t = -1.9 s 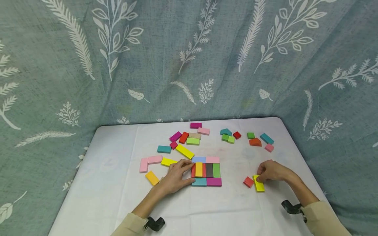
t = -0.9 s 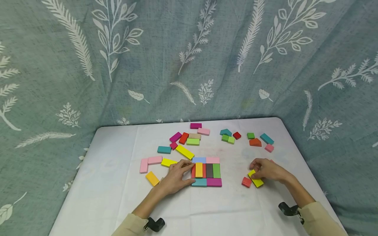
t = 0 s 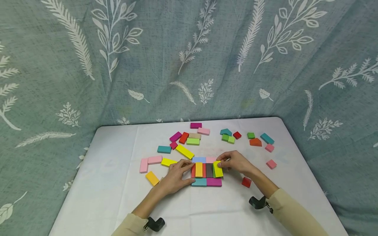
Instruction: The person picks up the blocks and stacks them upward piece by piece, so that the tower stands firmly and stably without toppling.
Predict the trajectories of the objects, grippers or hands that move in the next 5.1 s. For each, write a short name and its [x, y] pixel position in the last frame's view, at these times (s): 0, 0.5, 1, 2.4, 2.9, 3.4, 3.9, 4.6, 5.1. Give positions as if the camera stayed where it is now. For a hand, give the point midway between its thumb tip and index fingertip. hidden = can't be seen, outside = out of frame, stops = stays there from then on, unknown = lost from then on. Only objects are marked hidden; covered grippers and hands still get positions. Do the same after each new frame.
long yellow block: [185, 152] [185, 152] [185, 152] [185, 152] [185, 152] [185, 152] [185, 152] [187, 149] [206, 162]
left hand: [188, 171] [189, 171] [189, 171] [188, 171] [184, 163] [175, 148] [176, 148] [176, 147] [194, 162]
right hand: [210, 162] [207, 162] [207, 164] [210, 170] stops

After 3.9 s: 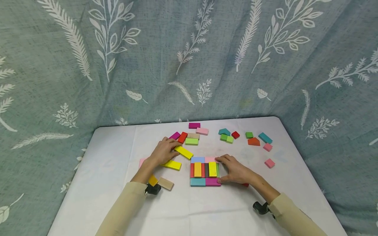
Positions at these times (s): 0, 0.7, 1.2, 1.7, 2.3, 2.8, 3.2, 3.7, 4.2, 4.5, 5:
long yellow block: [184, 152] [185, 149] [204, 162] stops
long yellow block: [172, 165] [172, 165] [172, 165] [172, 165] [172, 165] [172, 165] [172, 165] [172, 164] [182, 160] [199, 168] [206, 172]
left hand: [174, 148] [175, 147] [192, 162] [193, 163] [194, 164] [185, 160] [163, 160] [160, 161] [170, 161] [187, 169] [194, 172]

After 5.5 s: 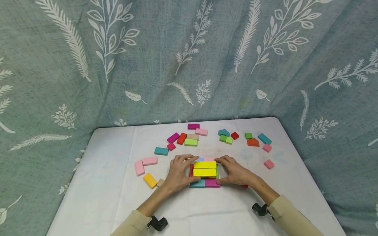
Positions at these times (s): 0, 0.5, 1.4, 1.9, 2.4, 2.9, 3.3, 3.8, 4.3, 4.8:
pink rectangular block: [150, 161] [150, 161] [150, 161] [150, 161] [150, 161] [150, 161] [152, 161] [163, 156] [195, 164] [201, 166]
left hand: [193, 168] [193, 168] [193, 168] [193, 168] [173, 158] [144, 159] [144, 160] [159, 152] [189, 160] [194, 162]

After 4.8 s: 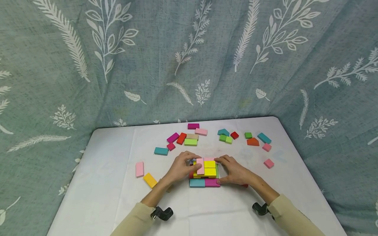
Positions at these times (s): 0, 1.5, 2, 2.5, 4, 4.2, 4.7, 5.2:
pink rectangular block: [139, 169] hidden [140, 168] [145, 164] [209, 168] stops
left hand: [194, 162] [150, 160] [135, 167] [140, 161] [203, 162] stops

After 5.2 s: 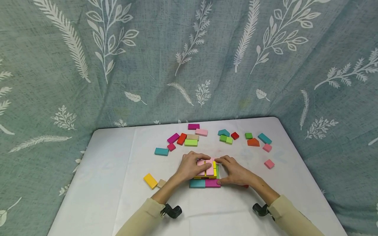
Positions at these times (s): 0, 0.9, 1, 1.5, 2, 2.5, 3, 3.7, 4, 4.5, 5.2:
teal rectangular block: [161, 151] [161, 151] [162, 152] [162, 151] [176, 152] [196, 157] [205, 162] stops
left hand: [203, 161] [159, 150] [156, 151] [154, 151] [168, 153] [187, 158] [196, 163] [197, 163] [197, 163] [186, 162] [163, 179]

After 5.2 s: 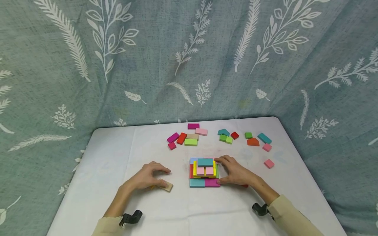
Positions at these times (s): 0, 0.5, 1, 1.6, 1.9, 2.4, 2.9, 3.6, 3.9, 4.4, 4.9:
plain wooden block: [167, 187] [167, 187] [167, 181] [190, 171] [199, 172] [202, 171] [203, 171] stops
left hand: [162, 178] [156, 185] [158, 180] [180, 172] [189, 173] [192, 171] [192, 169] [194, 170] [194, 170] [173, 172] [152, 176]

